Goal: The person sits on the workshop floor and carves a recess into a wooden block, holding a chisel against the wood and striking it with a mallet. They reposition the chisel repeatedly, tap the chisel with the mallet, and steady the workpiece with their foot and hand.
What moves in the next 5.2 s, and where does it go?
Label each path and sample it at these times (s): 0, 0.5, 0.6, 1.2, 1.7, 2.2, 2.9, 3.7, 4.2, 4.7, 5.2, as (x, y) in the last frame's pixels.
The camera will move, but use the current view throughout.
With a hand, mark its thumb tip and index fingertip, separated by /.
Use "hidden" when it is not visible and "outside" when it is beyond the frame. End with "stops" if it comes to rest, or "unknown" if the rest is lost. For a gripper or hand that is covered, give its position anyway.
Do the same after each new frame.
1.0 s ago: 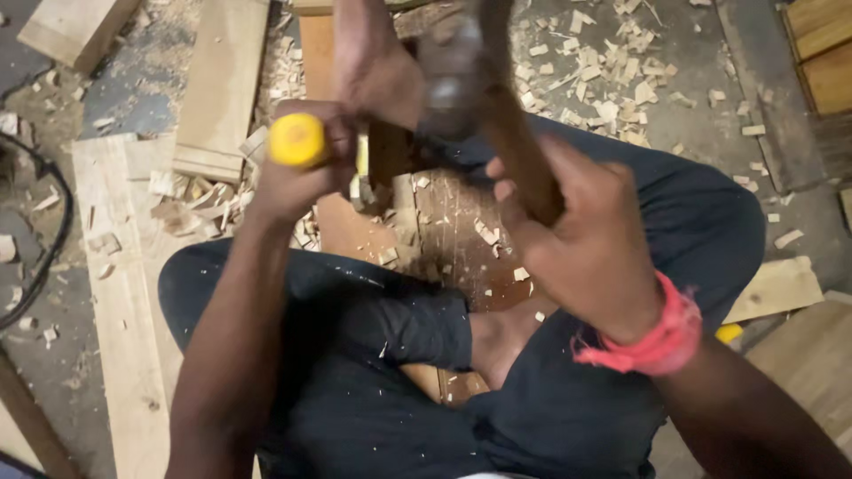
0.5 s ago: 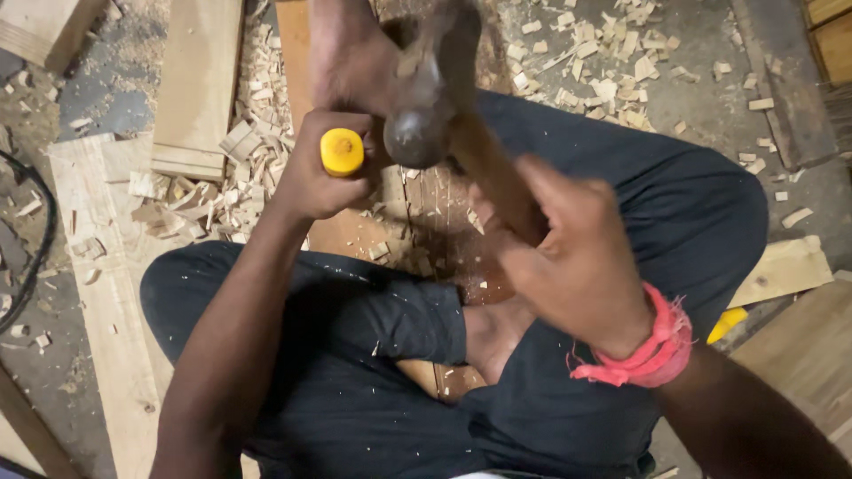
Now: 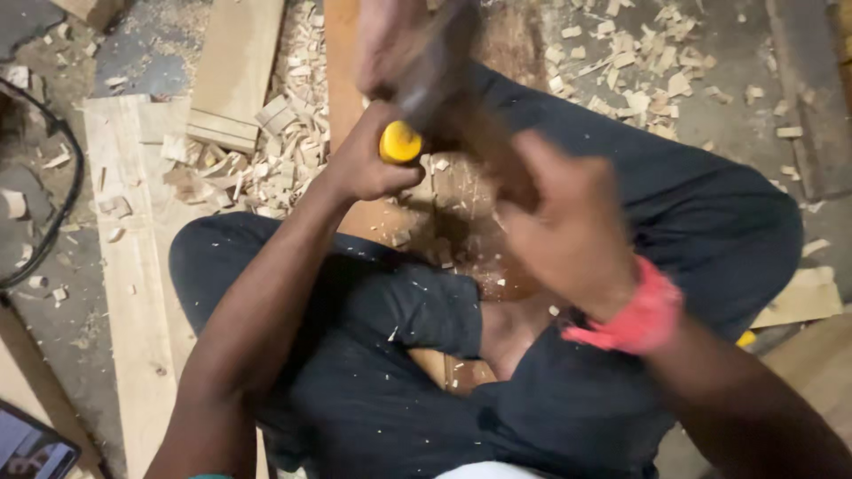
yellow-handled chisel: (399, 144) (406, 138) (408, 137) (413, 131) (348, 81) (326, 127) (342, 152) (358, 163) (366, 159) (296, 117) (382, 119)
wooden-handled hammer: (486, 140) (447, 163) (533, 130) (609, 133) (517, 147) (511, 190) (443, 135) (430, 143) (431, 178) (522, 292) (527, 335)
left hand: (416, 169)/(414, 138) (423, 159)/(434, 121) (422, 166)/(429, 125) (424, 168)/(425, 146) (382, 124)/(371, 104) (364, 155)/(355, 144) (374, 179)/(381, 153) (385, 184)/(393, 160) (375, 161)/(371, 114) (339, 120)/(297, 107) (385, 149)/(370, 111)
right hand: (505, 192)/(508, 167) (488, 200)/(485, 174) (514, 163)/(515, 151) (535, 138)/(540, 114) (506, 188)/(506, 173) (502, 235)/(502, 217) (460, 186)/(460, 154) (459, 187)/(456, 153) (450, 201)/(444, 171) (502, 300)/(512, 260) (404, 210)/(414, 194)

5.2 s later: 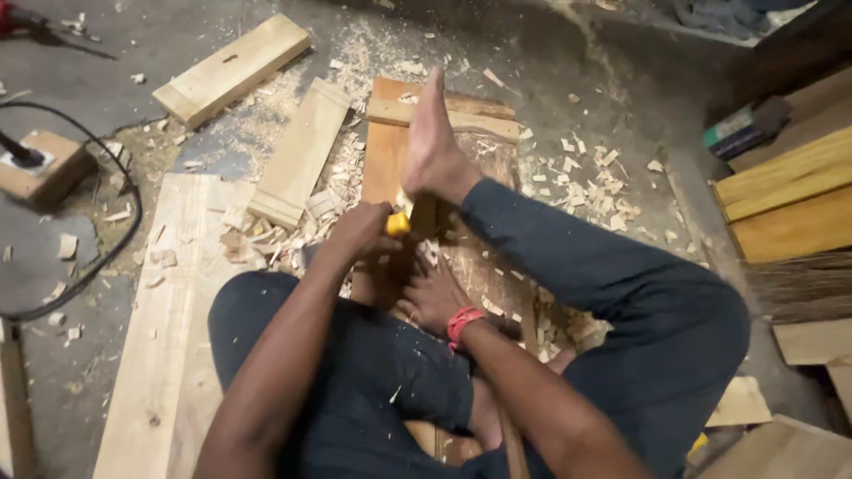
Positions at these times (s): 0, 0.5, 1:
yellow-handled chisel: (397, 225) (397, 209) (328, 155)
small wooden block with carved recess: (418, 220) (439, 235) (401, 213)
left hand: (396, 248)/(388, 218) (398, 235)/(401, 218) (342, 159)/(332, 145)
right hand: (404, 301)/(413, 288) (475, 268)/(486, 242) (432, 239)/(417, 197)

